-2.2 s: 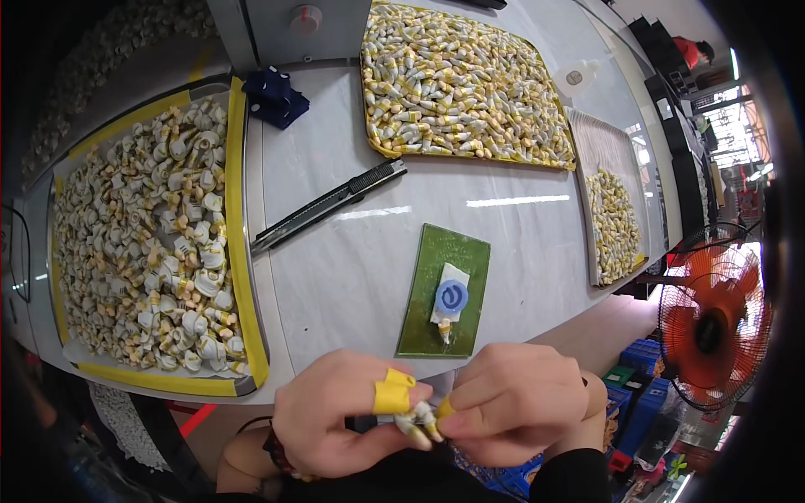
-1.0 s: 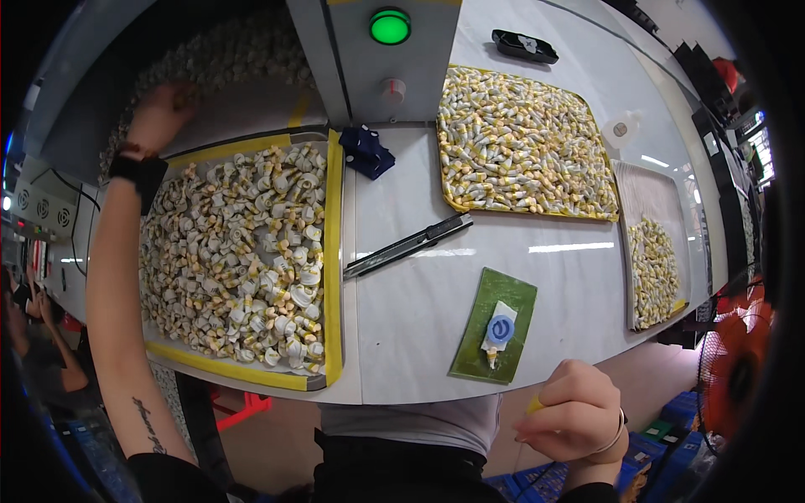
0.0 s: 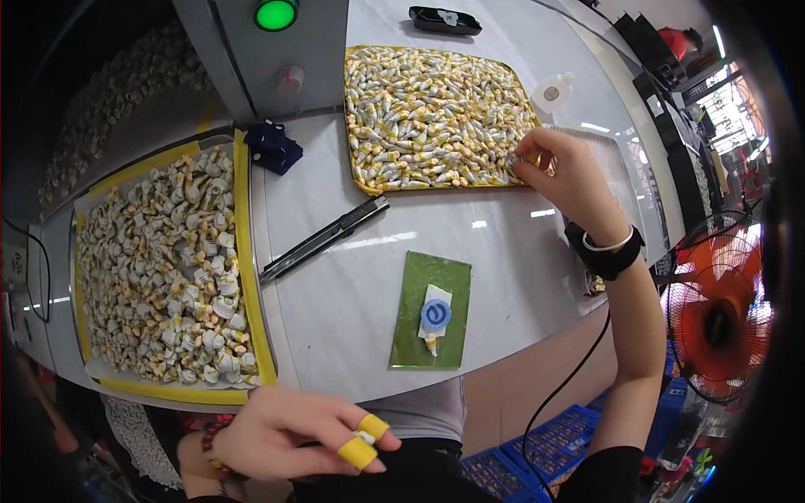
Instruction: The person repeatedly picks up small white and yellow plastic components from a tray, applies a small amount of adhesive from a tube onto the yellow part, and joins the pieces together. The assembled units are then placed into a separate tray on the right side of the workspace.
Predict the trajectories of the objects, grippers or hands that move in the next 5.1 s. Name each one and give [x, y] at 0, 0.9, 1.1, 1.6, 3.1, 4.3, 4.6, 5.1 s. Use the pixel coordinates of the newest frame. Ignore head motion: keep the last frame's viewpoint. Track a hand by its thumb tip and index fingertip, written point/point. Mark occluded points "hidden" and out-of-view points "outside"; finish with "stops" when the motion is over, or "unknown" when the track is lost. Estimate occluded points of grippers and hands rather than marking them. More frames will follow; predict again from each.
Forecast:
white and yellow figurine torso: [366, 439] [356, 418] [351, 421] [364, 416] [375, 413] [375, 408] [369, 409] [369, 428]
small white and yellow figurine arm: hidden [523, 162] [490, 249] [447, 321] [379, 411] [380, 396] [376, 399] [391, 439]
small white and yellow figurine arm: hidden hidden hidden hidden hidden [466, 328] [449, 329] [443, 357]
left hand: [359, 469]/[370, 455] [333, 436]/[375, 397] [324, 439]/[369, 397] [341, 428]/[379, 400] [346, 420]/[392, 401] [348, 401]/[395, 398] [342, 407]/[387, 398] [386, 458]/[375, 402]
right hand: [520, 167]/[526, 157] [527, 161]/[529, 154] [513, 250]/[493, 234] [480, 339]/[463, 320] [609, 215]/[610, 202] [478, 338]/[476, 324] [472, 338]/[465, 326] [458, 372]/[453, 356]

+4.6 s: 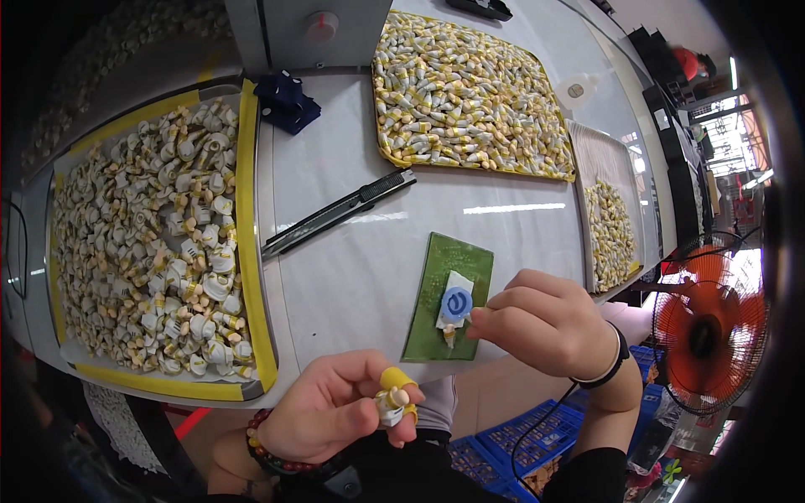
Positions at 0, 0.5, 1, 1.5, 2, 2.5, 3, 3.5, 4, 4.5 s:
white and yellow figurine torso: [390, 409] [391, 430] [427, 451] [428, 447] [429, 427] [431, 434] [438, 443] [447, 451] [393, 453] [407, 466]
small white and yellow figurine arm: [399, 397] [417, 442] [449, 463] [451, 455] [421, 447] [435, 437] [449, 448] [468, 459] [420, 450] [431, 471]
small white and yellow figurine arm: [467, 319] [468, 351] [442, 443] [443, 433] [442, 447] [443, 453] [458, 461] [472, 471] [423, 464] [431, 455]
left hand: [365, 410]/[405, 395] [412, 463]/[397, 401] [429, 462]/[430, 435] [430, 464]/[433, 429] [420, 447]/[414, 404] [420, 458]/[429, 420] [438, 465]/[437, 432] [458, 468]/[450, 428] [392, 473]/[371, 425] [416, 487]/[402, 439]
right hand: [489, 331]/[485, 317] [481, 367]/[482, 351] [445, 430]/[452, 433] [442, 421]/[454, 421] [456, 435]/[450, 418] [449, 446]/[448, 430] [450, 447]/[455, 437] [485, 446]/[483, 444] [500, 444]/[501, 434] [439, 450]/[442, 446]

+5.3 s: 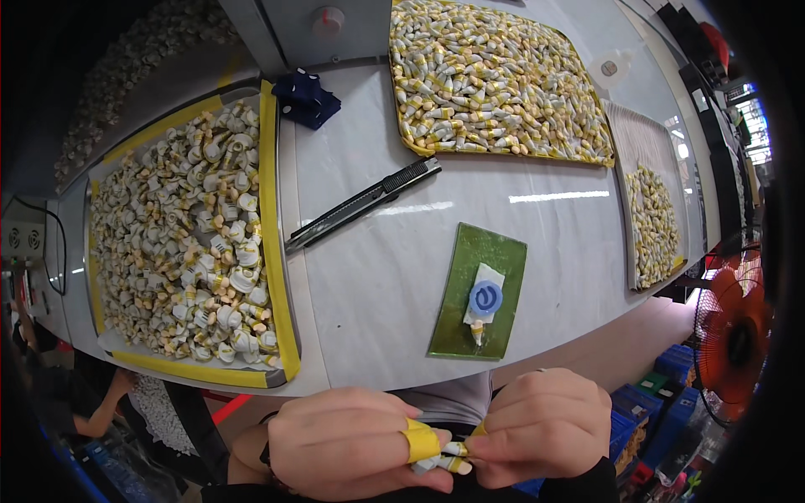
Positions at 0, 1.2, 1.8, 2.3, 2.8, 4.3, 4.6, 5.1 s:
white and yellow figurine torso: hidden hidden hidden hidden hidden [358, 489] [392, 466] [416, 444]
small white and yellow figurine arm: hidden hidden hidden hidden hidden hidden [576, 133] [506, 311]
left hand: [441, 474]/[437, 439] [439, 481]/[430, 439] [463, 490]/[431, 432] [443, 484]/[422, 437] [160, 289]/[133, 238] outside/[376, 490] outside/[416, 456] [406, 475]/[429, 422]
right hand: [453, 448]/[468, 442] [449, 443]/[466, 441] [454, 441]/[468, 440] [455, 441]/[466, 439] [482, 432]/[504, 416] [584, 150]/[585, 144] [594, 148]/[585, 133] [528, 320]/[518, 307]

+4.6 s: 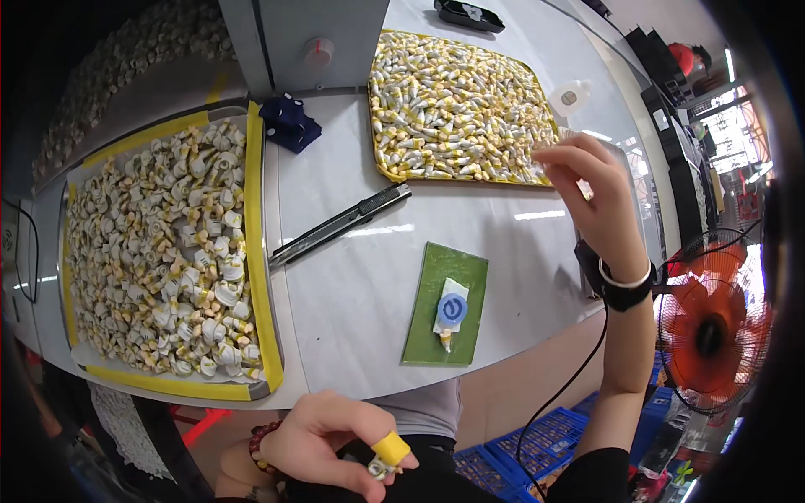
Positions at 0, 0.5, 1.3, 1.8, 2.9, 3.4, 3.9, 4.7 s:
white and yellow figurine torso: [381, 467] [402, 444] [425, 419] [429, 427] [433, 429] [398, 455] [394, 460] [385, 447]
small white and yellow figurine arm: [536, 160] [473, 321] [453, 401] [438, 417] [451, 440] [412, 473] [410, 478] [408, 463]
small white and yellow figurine arm: hidden hidden hidden hidden hidden hidden [597, 210] [459, 322]
left hand: outside/[402, 455] [396, 473]/[411, 422] [407, 415]/[434, 414] [424, 412]/[441, 429] [437, 451]/[434, 407] [398, 498]/[418, 433] [389, 488]/[413, 439] [400, 484]/[404, 427]
right hand: [552, 173]/[544, 160] [493, 329]/[484, 316] [483, 382]/[476, 374] [466, 423]/[451, 418] [471, 435]/[461, 435] [612, 228]/[612, 216] [603, 220]/[598, 209] [492, 338]/[477, 318]

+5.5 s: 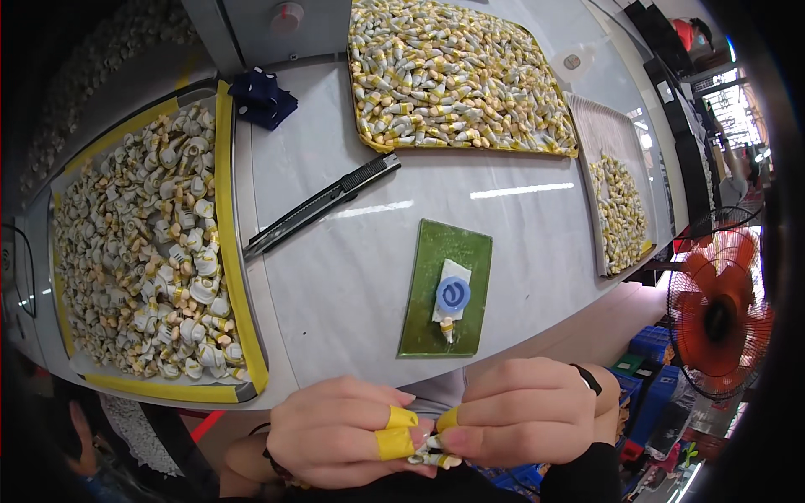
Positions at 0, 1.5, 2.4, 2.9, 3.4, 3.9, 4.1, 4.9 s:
white and yellow figurine torso: [423, 451] [415, 434] hidden hidden hidden hidden hidden hidden
small white and yellow figurine arm: [444, 460] [416, 444] hidden hidden hidden hidden hidden hidden
small white and yellow figurine arm: [436, 441] [427, 455] hidden hidden hidden hidden hidden hidden
white and yellow figurine torso: hidden hidden hidden hidden outside [369, 468] [390, 446] [400, 419]
small white and yellow figurine arm: hidden hidden hidden hidden hidden [564, 144] [479, 310] [482, 385]
left hand: [425, 463]/[423, 436] [409, 458]/[420, 411] [93, 213]/[78, 161] [109, 68]/[112, 44] outside [355, 491]/[397, 457] [376, 477]/[411, 430] [375, 425]/[417, 401]
right hand: [461, 439]/[452, 434] [442, 447]/[442, 432] [475, 424]/[492, 409] [546, 383]/[557, 379] [571, 150]/[572, 136] [573, 161]/[573, 150] [525, 316]/[496, 301] [504, 383]/[492, 358]

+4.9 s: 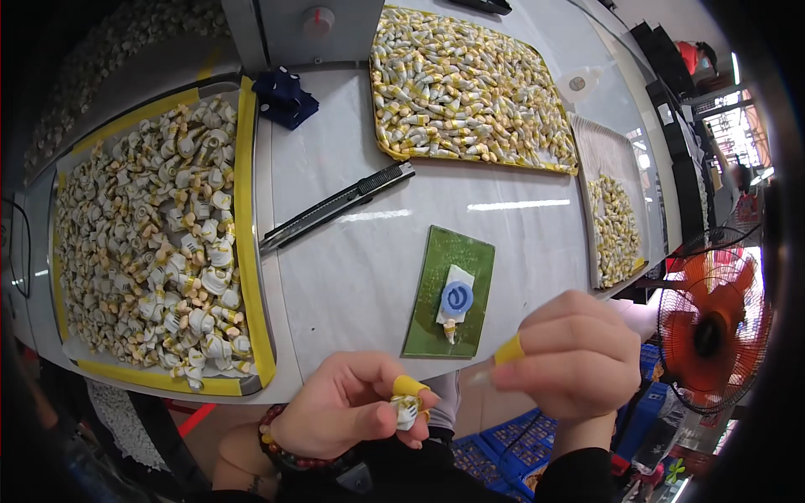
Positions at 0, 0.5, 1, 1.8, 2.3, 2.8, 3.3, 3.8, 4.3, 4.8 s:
white and yellow figurine torso: [404, 411] [422, 429] [427, 442] [434, 435] [431, 439] [441, 443] [435, 441] stops
small white and yellow figurine arm: [482, 379] [427, 415] [432, 429] [454, 444] [452, 448] [455, 453] [457, 457] [454, 456] stops
left hand: [384, 414]/[419, 396] [398, 408]/[431, 419] [409, 430]/[432, 437] [434, 453]/[436, 416] [437, 451]/[437, 417] [429, 466]/[425, 435] [435, 463]/[428, 455] [441, 462]/[423, 450] [439, 465]/[423, 448] [434, 464]/[419, 449]
right hand: [502, 379]/[493, 352] [449, 402]/[444, 405] [460, 425]/[446, 422] [472, 436]/[473, 438] [471, 435]/[470, 441] [474, 444]/[478, 444] [473, 446]/[474, 449] [467, 447]/[470, 445] [467, 448]/[471, 446] [460, 442]/[468, 441]

